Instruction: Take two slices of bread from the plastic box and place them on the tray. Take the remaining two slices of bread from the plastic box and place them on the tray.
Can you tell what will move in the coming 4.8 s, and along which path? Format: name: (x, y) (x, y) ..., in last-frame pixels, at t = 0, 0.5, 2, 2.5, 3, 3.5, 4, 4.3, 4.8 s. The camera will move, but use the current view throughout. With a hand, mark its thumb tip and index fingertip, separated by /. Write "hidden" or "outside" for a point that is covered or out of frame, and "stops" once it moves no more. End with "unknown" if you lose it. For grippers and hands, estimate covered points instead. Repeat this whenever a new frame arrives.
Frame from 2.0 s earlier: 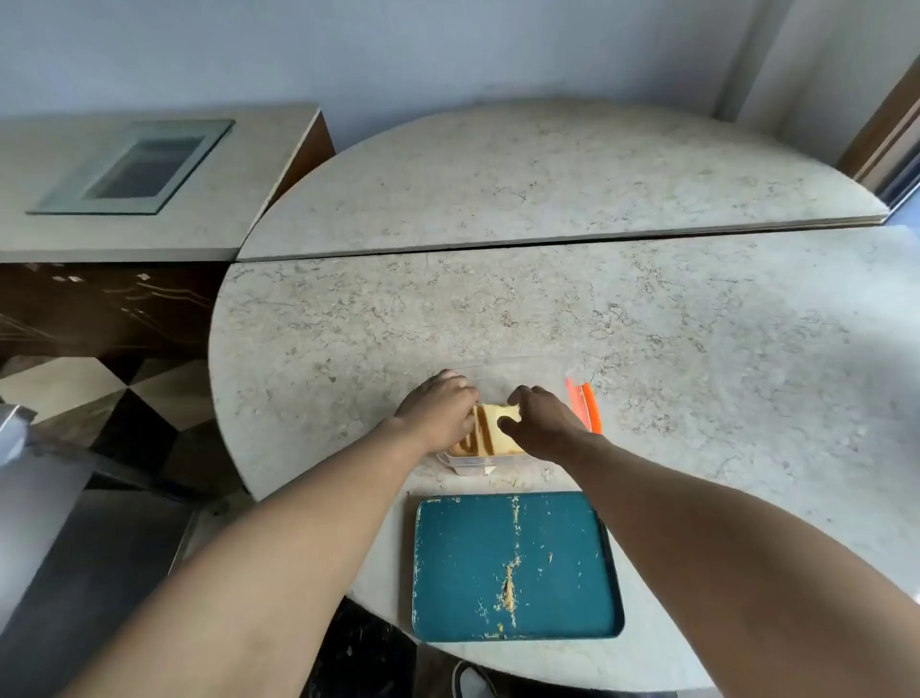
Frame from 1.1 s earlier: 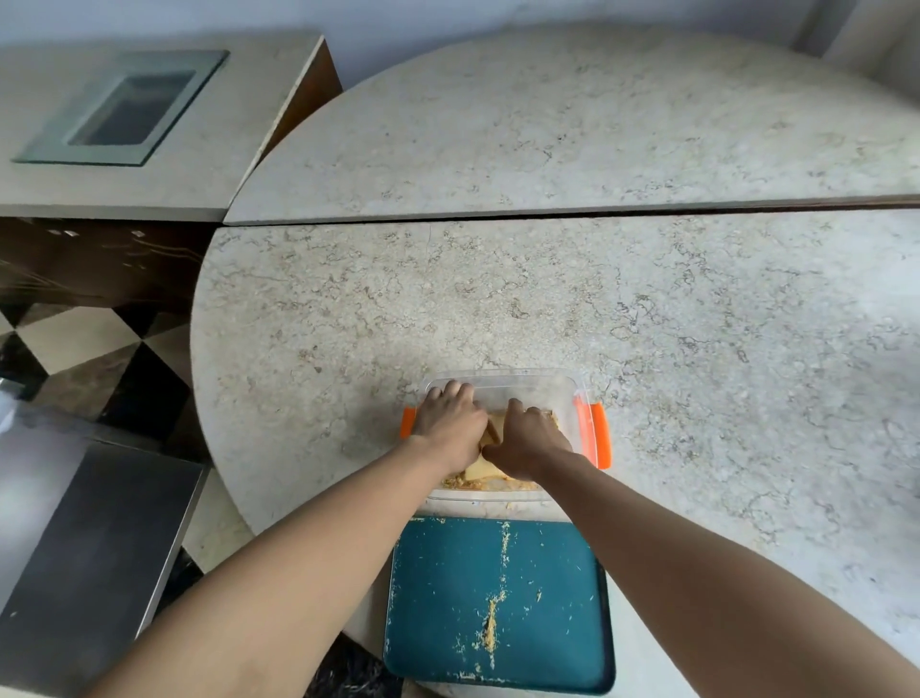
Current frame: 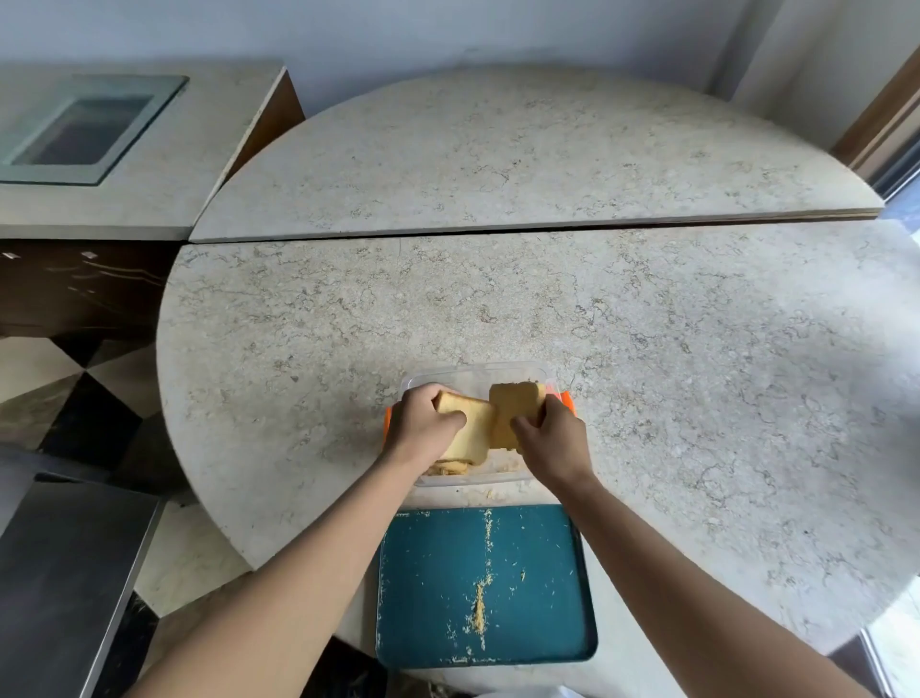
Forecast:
white bread slice: (463, 427) (438, 537) stops
white bread slice: (516, 413) (555, 523) (534, 535) stops
brown crust bread slice: hidden (427, 452) (427, 452) (441, 441) (454, 430) (472, 419) (464, 419) (447, 421) (433, 589)
white bread slice: hidden (449, 435) (449, 435) (446, 421) (483, 423) (497, 414) (496, 412) (535, 416) (539, 590)
left hand: (460, 422)/(465, 411) (427, 531)/(424, 508) (427, 455)/(417, 420) (441, 440)/(434, 421) (450, 424)/(453, 416) (481, 430)/(477, 426) (474, 430)/(466, 425) (447, 434)/(440, 419) (427, 599)/(424, 577)
right hand: (522, 420)/(532, 427) (569, 533)/(556, 514) (470, 440)/(464, 435) (444, 445)/(466, 420) (474, 406)/(482, 415) (491, 402)/(505, 404) (502, 415)/(505, 400) (547, 428)/(546, 417) (550, 587)/(551, 579)

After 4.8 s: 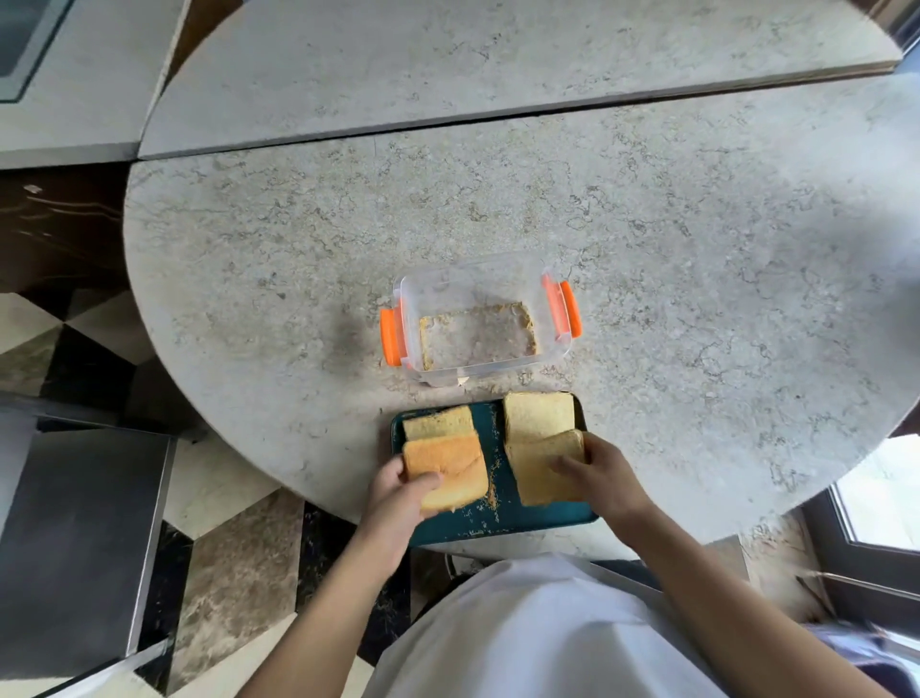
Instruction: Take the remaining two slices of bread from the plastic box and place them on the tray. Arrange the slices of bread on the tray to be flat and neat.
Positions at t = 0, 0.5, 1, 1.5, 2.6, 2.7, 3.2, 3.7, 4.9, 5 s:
white bread slice: (440, 426) (440, 426) (437, 433) (431, 431) (430, 444) stops
brown crust bread slice: (446, 471) (452, 490) (445, 490) (445, 490) (440, 509) (439, 509) (433, 519) (428, 536) (449, 522) (449, 522)
left hand: (441, 482)/(436, 464) (437, 486)/(428, 480) (415, 448)/(402, 431) (414, 445)/(396, 416) (418, 502)/(416, 475) (415, 503)/(417, 478) (417, 504)/(415, 479) (409, 509)/(415, 456) (506, 454)/(494, 421) (512, 455)/(503, 425)
right hand: (557, 461)/(557, 455) (571, 443)/(570, 433) (465, 438)/(472, 420) (461, 434)/(460, 434) (473, 485)/(473, 474) (470, 484)/(471, 472) (463, 487)/(469, 469) (447, 471)/(462, 441) (565, 454)/(575, 431) (566, 453)/(575, 434)

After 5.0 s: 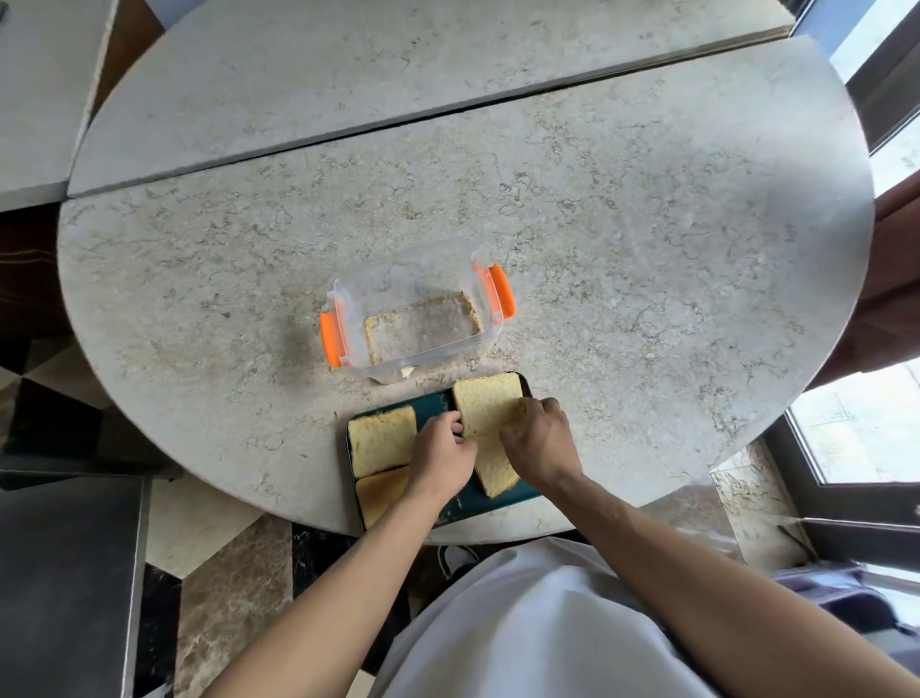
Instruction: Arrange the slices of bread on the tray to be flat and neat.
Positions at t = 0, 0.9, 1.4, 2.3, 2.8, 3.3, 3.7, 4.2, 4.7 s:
left hand: (465, 439)/(455, 412) (479, 467)/(471, 442) (479, 446)/(469, 420) (484, 443)/(475, 423) (442, 453)/(426, 411) (425, 459)/(397, 415) (423, 458)/(397, 415) (414, 456)/(388, 418) (414, 456)/(391, 420)
right hand: (514, 429)/(523, 410) (535, 462)/(538, 446) (525, 437)/(531, 417) (527, 442)/(529, 415) (492, 446)/(498, 399) (475, 439)/(484, 388) (475, 443)/(475, 394) stops

